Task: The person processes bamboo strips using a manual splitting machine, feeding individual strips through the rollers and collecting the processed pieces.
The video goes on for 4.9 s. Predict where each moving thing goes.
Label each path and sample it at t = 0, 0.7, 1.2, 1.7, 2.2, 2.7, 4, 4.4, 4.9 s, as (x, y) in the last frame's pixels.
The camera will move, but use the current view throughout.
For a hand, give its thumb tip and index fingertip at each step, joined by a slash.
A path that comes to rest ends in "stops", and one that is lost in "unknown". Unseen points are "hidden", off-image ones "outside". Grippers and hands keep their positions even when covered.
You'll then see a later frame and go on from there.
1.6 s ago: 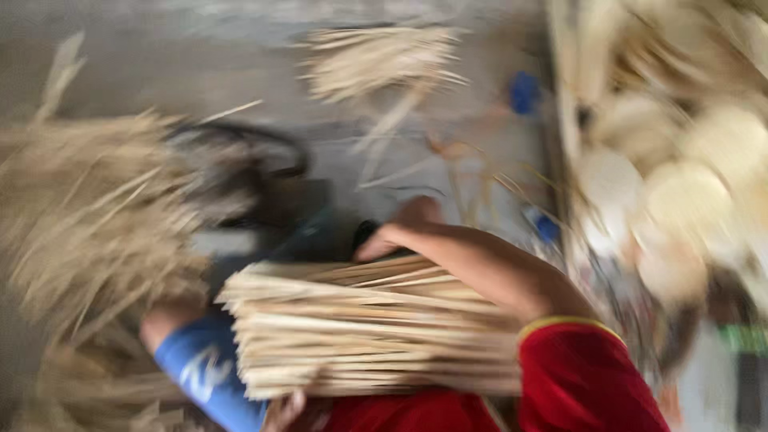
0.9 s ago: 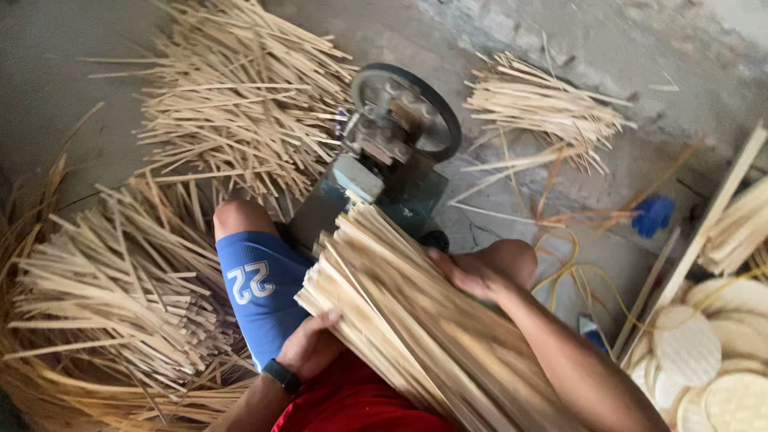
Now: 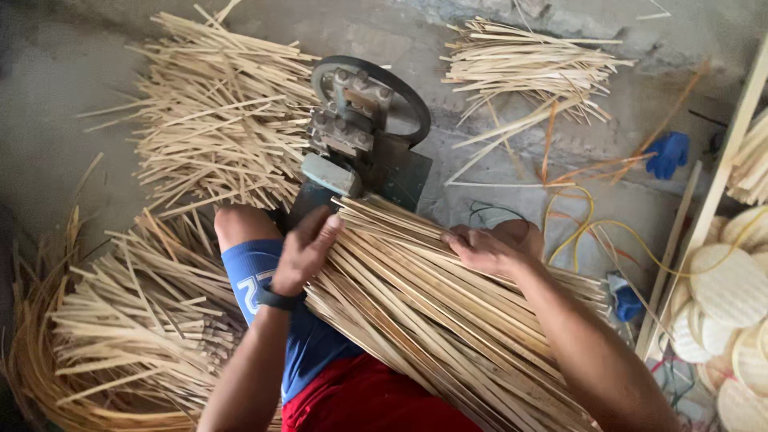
large bundle of bamboo strips: (444, 312) (431, 316) (423, 301) stops
single bamboo strip: hidden hidden (447, 216) (459, 191) (324, 136) (215, 77) (226, 69) (216, 57) hidden
single bamboo strip: hidden hidden hidden hidden hidden hidden (398, 162) (228, 69) hidden
single bamboo strip: hidden hidden hidden hidden hidden hidden hidden (417, 215) (463, 191)
left hand: (336, 224)/(328, 219) (344, 230)/(342, 236) (286, 206)/(286, 206) (261, 112)/(263, 113) (252, 78)/(263, 80) (220, 72)/(238, 68) (249, 70)/(261, 85) (237, 66)/(258, 74) (231, 62)/(256, 71)
right hand: (447, 238)/(447, 233) (450, 232)/(446, 231) (467, 219)/(466, 211) (453, 191)/(453, 184) (431, 193)/(439, 186) (451, 212)/(447, 212) (412, 165)/(419, 166) (431, 225)/(438, 221) (468, 205)/(474, 192)

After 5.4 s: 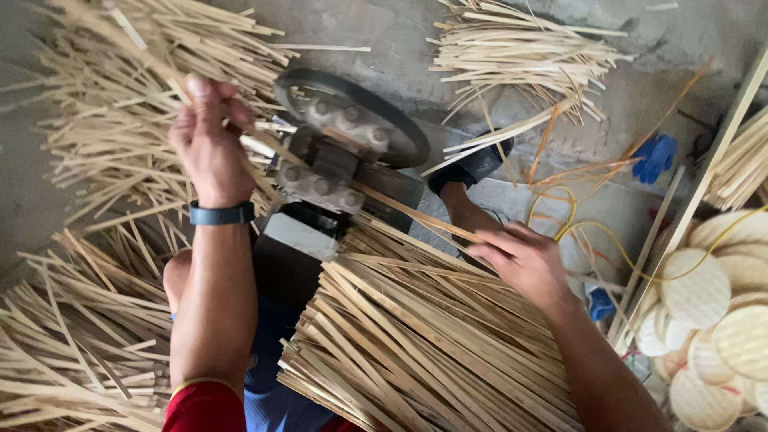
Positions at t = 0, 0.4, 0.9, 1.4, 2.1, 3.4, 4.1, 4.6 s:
handful of split bamboo strips: (174, 84) (81, 150) (82, 102) (205, 84) (103, 103) (169, 107) (168, 96) (188, 96)
single bamboo strip: (420, 218) (322, 171) hidden hidden hidden hidden hidden hidden
single bamboo strip: hidden hidden (488, 245) (374, 192) hidden hidden hidden hidden
single bamboo strip: hidden hidden hidden hidden hidden (459, 226) (181, 106) hidden
single bamboo strip: hidden hidden hidden hidden hidden hidden (489, 242) (345, 175)
left hand: (195, 86)/(227, 95) (58, 115)/(111, 96) (111, 97)/(162, 104) (246, 109)/(261, 120) (127, 104)/(175, 113) (201, 104)/(229, 116) (193, 100)/(228, 116) (229, 109)/(252, 124)
right hand: (470, 249)/(477, 231) (455, 240)/(463, 219) (483, 251)/(486, 239) (445, 235)/(453, 223) (442, 226)/(442, 218) (457, 220)/(457, 217) (474, 240)/(471, 231) (436, 223)/(440, 217)

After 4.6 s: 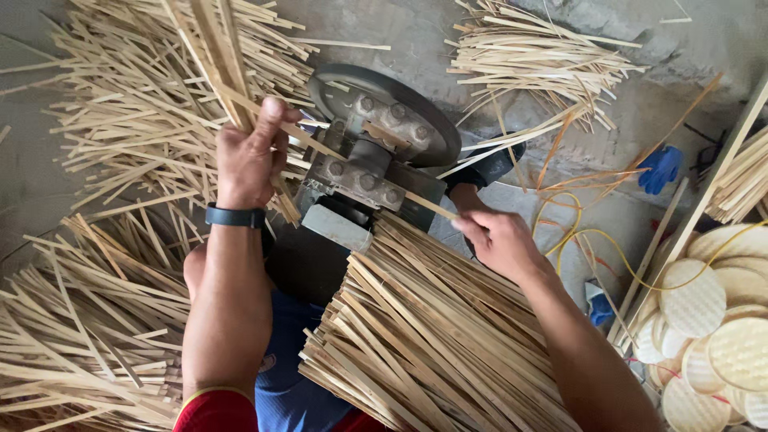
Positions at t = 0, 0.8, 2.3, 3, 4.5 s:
handful of split bamboo strips: (228, 84) (210, 87) (226, 88) (164, 88) (215, 82)
left hand: (268, 101)/(286, 117) (244, 93)/(261, 105) (273, 98)/(285, 115) (184, 85)/(223, 106) (239, 89)/(263, 109)
right hand: (456, 227)/(458, 221) (467, 226)/(470, 213) (465, 243)/(471, 227) (505, 255)/(502, 244) (500, 257)/(499, 253)

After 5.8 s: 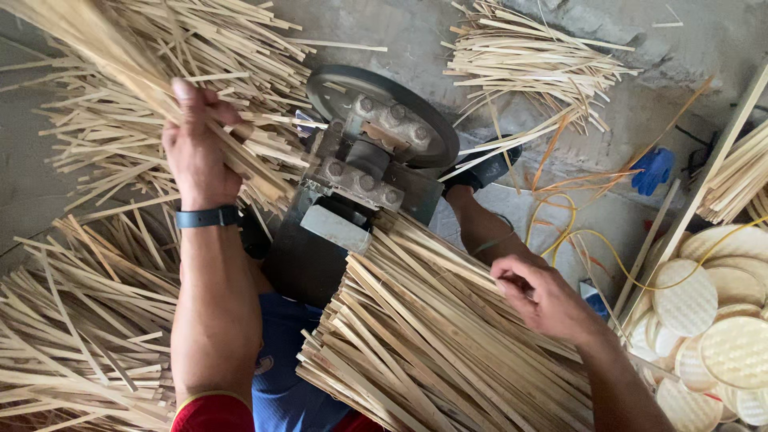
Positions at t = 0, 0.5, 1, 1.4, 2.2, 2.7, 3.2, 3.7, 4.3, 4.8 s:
handful of split bamboo strips: (156, 90) (189, 85) (219, 88) (222, 89) (228, 85) (217, 88) (176, 87) (195, 86) (195, 86) (180, 84)
single bamboo strip: hidden hidden hidden hidden (510, 248) (247, 109) hidden hidden hidden hidden
single bamboo strip: hidden hidden hidden hidden hidden hidden (509, 262) (427, 205) (211, 92) hidden
left hand: (179, 84)/(213, 103) (224, 94)/(245, 114) (265, 108)/(267, 112) (263, 104)/(268, 116) (271, 106)/(280, 128) (253, 95)/(272, 115) (203, 88)/(229, 104) (236, 95)/(251, 112) (227, 89)/(246, 106) (210, 90)/(233, 106)
right hand: (499, 283)/(496, 274) (478, 231)/(458, 213) (498, 255)/(496, 251) (492, 273)/(492, 255) (489, 235)/(484, 226) (478, 238)/(472, 239) (505, 257)/(500, 249) (448, 219)/(452, 212) (493, 261)/(492, 253) (516, 235)/(522, 218)

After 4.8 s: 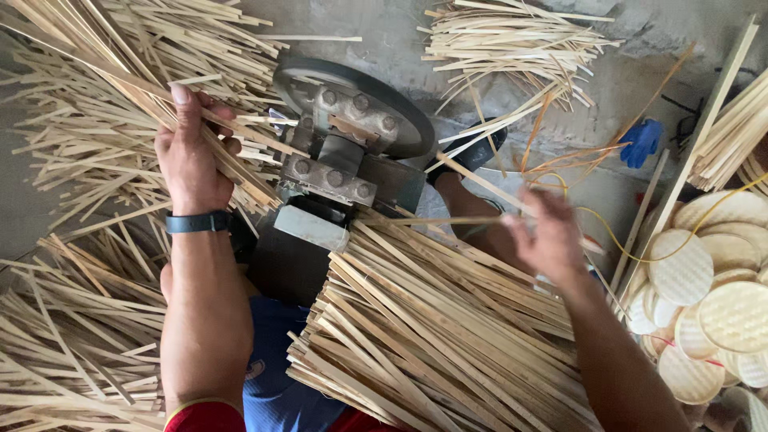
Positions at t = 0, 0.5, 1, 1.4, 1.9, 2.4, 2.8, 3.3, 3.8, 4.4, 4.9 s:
handful of split bamboo strips: (144, 84) (139, 85) (125, 89) (163, 84) (173, 84) (114, 98) (174, 85) (167, 93) (155, 87) (165, 93) (160, 87)
single bamboo strip: hidden hidden (555, 231) (511, 231) (215, 106) hidden hidden hidden hidden hidden hidden
single bamboo strip: hidden hidden hidden hidden hidden (505, 258) (400, 189) (187, 101) hidden hidden hidden
single bamboo strip: hidden hidden hidden hidden hidden hidden hidden (493, 245) (412, 195) (178, 89) hidden
single bamboo strip: hidden hidden hidden hidden hidden hidden hidden hidden hidden (472, 246) (451, 211)
left hand: (176, 88)/(203, 104) (175, 91)/(202, 106) (151, 86)/(189, 99) (198, 87)/(220, 96) (216, 86)/(232, 103) (139, 85)/(179, 99) (217, 91)/(226, 100) (197, 85)/(212, 96) (191, 89)/(205, 107) (196, 86)/(212, 98) (197, 88)/(208, 99)
right hand: (504, 221)/(510, 203) (444, 217)/(441, 188) (498, 228)/(504, 226) (468, 221)/(468, 214) (446, 243)/(453, 229) (470, 255)/(463, 235) (417, 206)/(418, 187) (468, 243)/(462, 234) (422, 208)/(426, 192) (476, 250)/(470, 244) (445, 208)/(445, 202)

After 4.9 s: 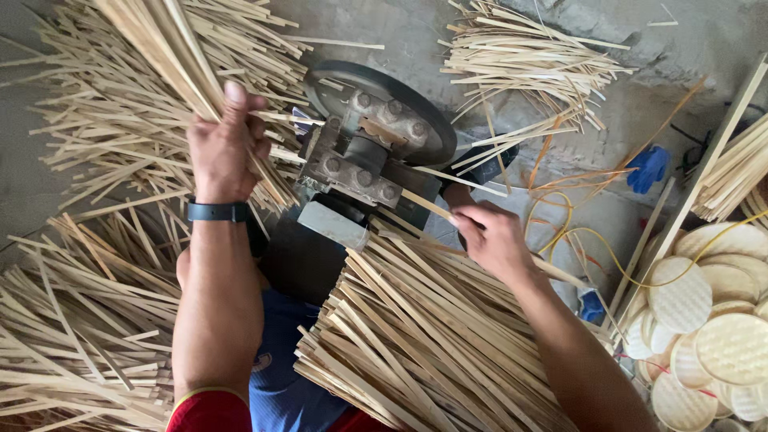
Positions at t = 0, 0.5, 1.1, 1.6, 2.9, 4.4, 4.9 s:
handful of split bamboo strips: (198, 84) (218, 91) (200, 86) (220, 93) (201, 85) outside hidden
single bamboo strip: (462, 222) (214, 91) hidden hidden hidden hidden hidden
single bamboo strip: hidden (485, 252) (432, 208) (262, 124) hidden hidden hidden
left hand: (233, 87)/(241, 98) (250, 89)/(262, 99) (237, 90)/(242, 102) (272, 104)/(264, 111) (224, 117)/(210, 121) (167, 248)/(157, 248) (315, 146)/(304, 149)
right hand: (456, 218)/(457, 213) (480, 260)/(480, 253) (450, 220)/(451, 208) (462, 262)/(465, 252) (461, 253)/(463, 249) unknown

